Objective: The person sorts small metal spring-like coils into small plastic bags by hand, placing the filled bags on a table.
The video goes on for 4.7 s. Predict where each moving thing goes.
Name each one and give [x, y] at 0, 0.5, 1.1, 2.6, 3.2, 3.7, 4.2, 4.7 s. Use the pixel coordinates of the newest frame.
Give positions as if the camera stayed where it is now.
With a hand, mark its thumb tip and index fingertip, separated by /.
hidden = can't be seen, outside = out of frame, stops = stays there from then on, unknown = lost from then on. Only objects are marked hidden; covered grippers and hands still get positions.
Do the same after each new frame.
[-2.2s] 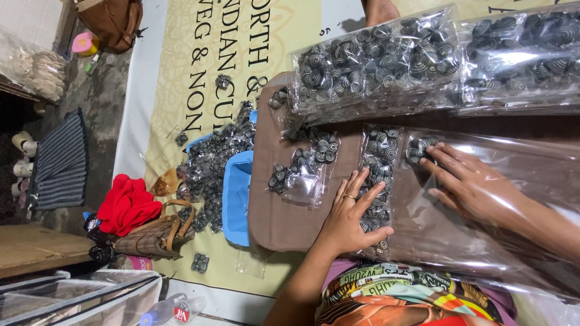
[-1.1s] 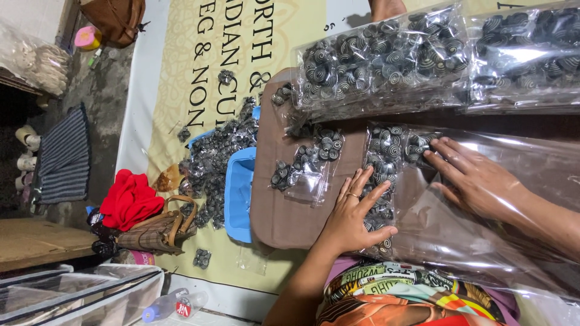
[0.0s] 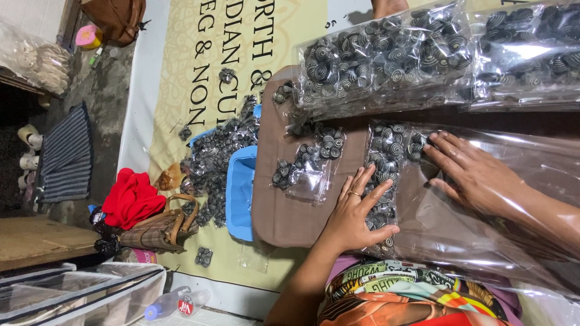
small clear packet of dark coils: [420, 147] [420, 148] [422, 149] [411, 167] [411, 167] hidden hidden hidden
small clear packet of dark coils: [309, 158] [309, 158] [309, 158] [306, 186] [386, 194] [398, 174] stops
left hand: [396, 229]/[391, 181] [396, 230]/[392, 182] [396, 231]/[392, 183] [309, 183]/[305, 186] [383, 192]/[374, 196] [388, 175]/[387, 167] [379, 165]/[382, 163] [400, 192]/[401, 162]

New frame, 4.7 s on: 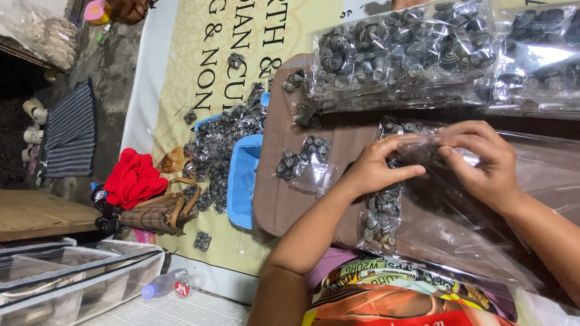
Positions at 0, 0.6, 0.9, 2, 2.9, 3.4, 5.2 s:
small clear packet of dark coils: [422, 149] [418, 152] [401, 136] [418, 154] [421, 158] [422, 155] hidden
left hand: [420, 171]/[424, 140] [421, 167]/[424, 143] [406, 145]/[404, 124] [409, 148]/[414, 140] [411, 157]/[417, 154] [415, 162]/[417, 139] [502, 211]/[497, 185]
right hand: [442, 150]/[440, 145] [434, 155]/[433, 148] [417, 175]/[436, 150] [430, 151]/[430, 148] [437, 151]/[432, 147] [447, 152]/[430, 148] unknown

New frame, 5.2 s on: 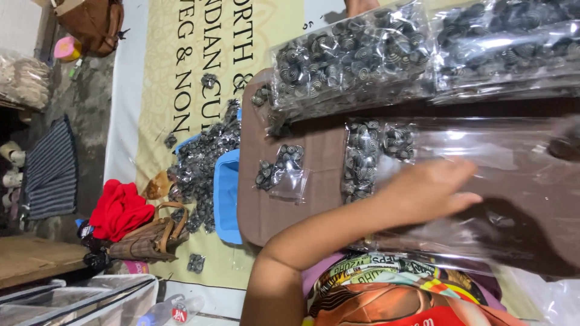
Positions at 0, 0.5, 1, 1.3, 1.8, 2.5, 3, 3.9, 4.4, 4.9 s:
small clear packet of dark coils: hidden hidden outside [504, 190] [444, 186] [373, 179] [372, 177] [355, 201] stops
small clear packet of dark coils: [290, 158] [290, 158] [290, 158] [290, 158] [290, 158] [290, 158] [290, 158] [290, 158] [343, 183] [371, 169]
long clear plastic bag: [467, 190] [480, 182] [505, 184] [492, 187] [441, 203] stops
left hand: [474, 201]/[468, 177] [487, 194]/[484, 190] [511, 202]/[496, 194] [471, 224]/[467, 194] [383, 233]/[367, 182] [379, 239]/[366, 187] [380, 239]/[367, 187] [286, 197]/[286, 191] [325, 167]/[330, 170] [360, 168]/[360, 159]

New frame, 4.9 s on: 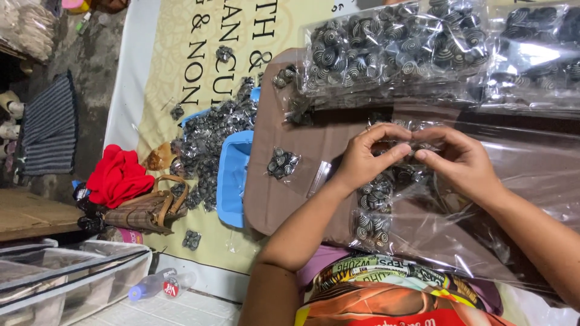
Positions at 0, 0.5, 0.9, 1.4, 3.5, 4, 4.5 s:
small clear packet of dark coils: [412, 152] [412, 146] [411, 153] [417, 142] hidden hidden [549, 201]
long clear plastic bag: [471, 206] [471, 206] [471, 206] [471, 206] [487, 177] [501, 180] [515, 184]
left hand: [407, 148]/[409, 138] [401, 142]/[402, 135] [393, 137]/[403, 131] [405, 146]/[410, 126] [495, 186]/[491, 188] [499, 197]/[500, 196] [532, 214]/[536, 208]
right hand: [418, 155]/[417, 138] [429, 145]/[425, 140] [441, 148]/[428, 140] [452, 151]/[432, 137] unknown

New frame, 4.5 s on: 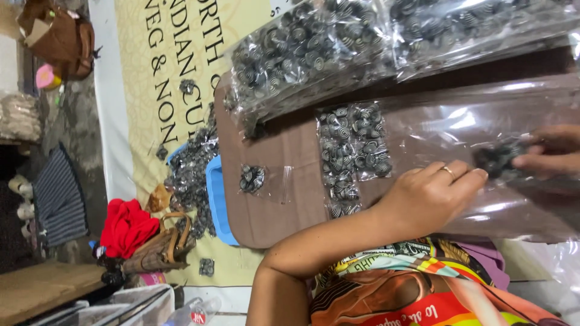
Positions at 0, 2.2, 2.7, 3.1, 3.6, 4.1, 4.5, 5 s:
small clear packet of dark coils: [503, 159] [361, 191] stops
small clear packet of dark coils: [253, 178] [251, 176] [288, 161] [338, 149] [339, 149] [337, 137] [342, 150] [346, 148]
long clear plastic bag: [453, 158] [397, 175] stops
left hand: [475, 185]/[477, 178] [253, 205]/[251, 182] [264, 157]/[266, 152] [312, 144]/[310, 139] [326, 147]/[321, 145] [322, 145]/[315, 144] [334, 157]/[328, 157] [333, 149]/[329, 148]

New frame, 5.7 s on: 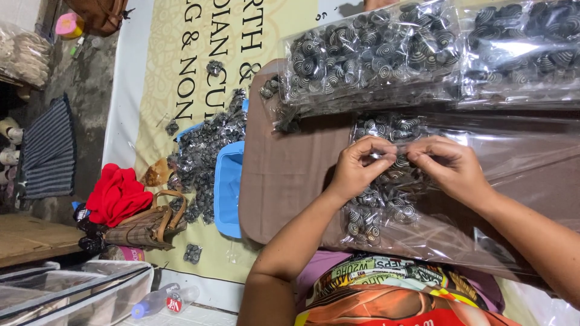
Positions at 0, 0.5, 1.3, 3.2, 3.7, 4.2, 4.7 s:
small clear packet of dark coils: [401, 160] [401, 158] [400, 160] outside [543, 213] [499, 211] [458, 210]
long clear plastic bag: [465, 199] [465, 199] [465, 199] [491, 181] [488, 178] [466, 185] [466, 185]
left hand: [395, 158]/[395, 152] [397, 165]/[400, 153] [391, 168]/[384, 159] [538, 221]/[548, 214] [548, 238]/[553, 221] [394, 247]/[381, 188] [390, 245]/[380, 190]
right hand: [414, 157]/[406, 153] [413, 158]/[408, 150] [427, 154]/[407, 157] outside [565, 255]/[555, 208] [522, 238]/[505, 212] [479, 224]/[460, 197]

